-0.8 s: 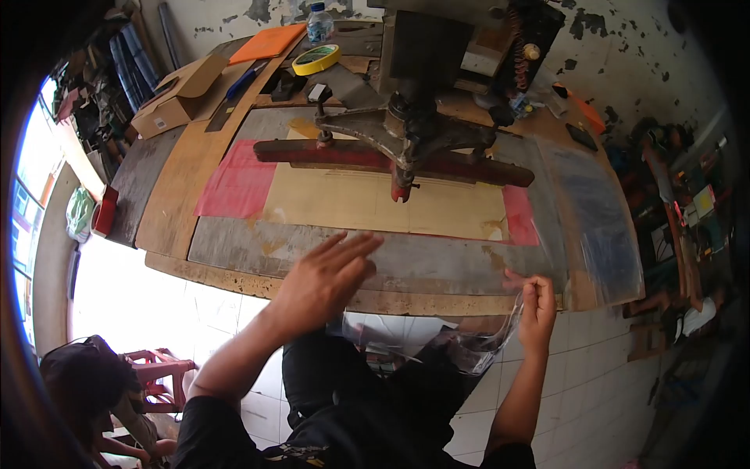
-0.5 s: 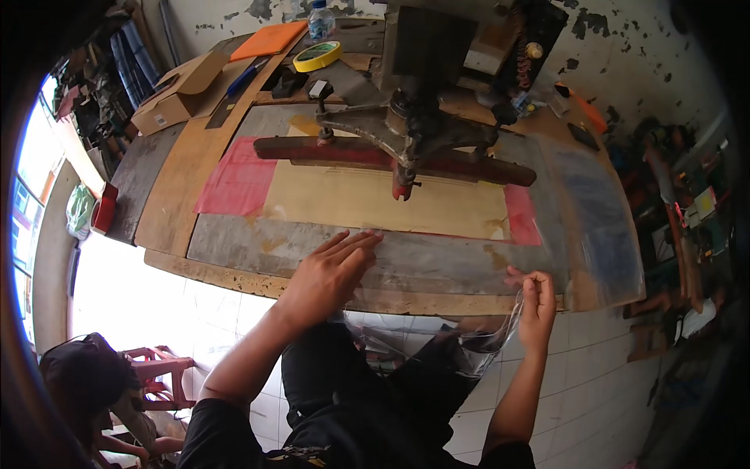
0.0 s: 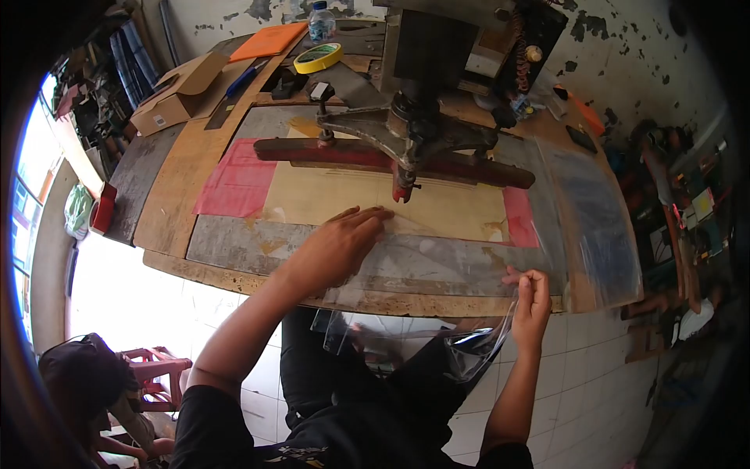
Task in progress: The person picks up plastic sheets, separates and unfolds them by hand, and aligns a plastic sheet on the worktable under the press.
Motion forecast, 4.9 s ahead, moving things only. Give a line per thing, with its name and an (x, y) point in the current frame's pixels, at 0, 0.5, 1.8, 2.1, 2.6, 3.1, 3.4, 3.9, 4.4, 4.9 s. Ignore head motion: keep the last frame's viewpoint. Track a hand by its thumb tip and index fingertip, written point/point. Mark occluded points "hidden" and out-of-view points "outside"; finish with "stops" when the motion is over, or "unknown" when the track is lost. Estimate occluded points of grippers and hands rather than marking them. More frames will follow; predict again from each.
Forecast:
clear plastic sheet: (420, 295) (428, 306) (410, 310) (413, 307) (409, 309) (396, 306) (402, 303) (397, 295) (398, 261) (401, 260)
left hand: (378, 237)/(388, 217) (358, 269)/(367, 254) (334, 290)/(337, 292) (333, 289)/(336, 291) (298, 240)/(305, 240) (297, 235)/(303, 241) (305, 232)/(309, 241) (317, 216)/(313, 223) (332, 185)/(323, 182) (332, 190)/(329, 187)
right hand: (525, 277)/(519, 276) (523, 298)/(518, 296) (500, 320)/(500, 309) (506, 317)/(507, 308) (536, 268)/(524, 271) (531, 255)/(521, 259) (525, 245)/(514, 253) (495, 224)/(492, 236) (475, 200)/(482, 203) (476, 199)/(479, 200)

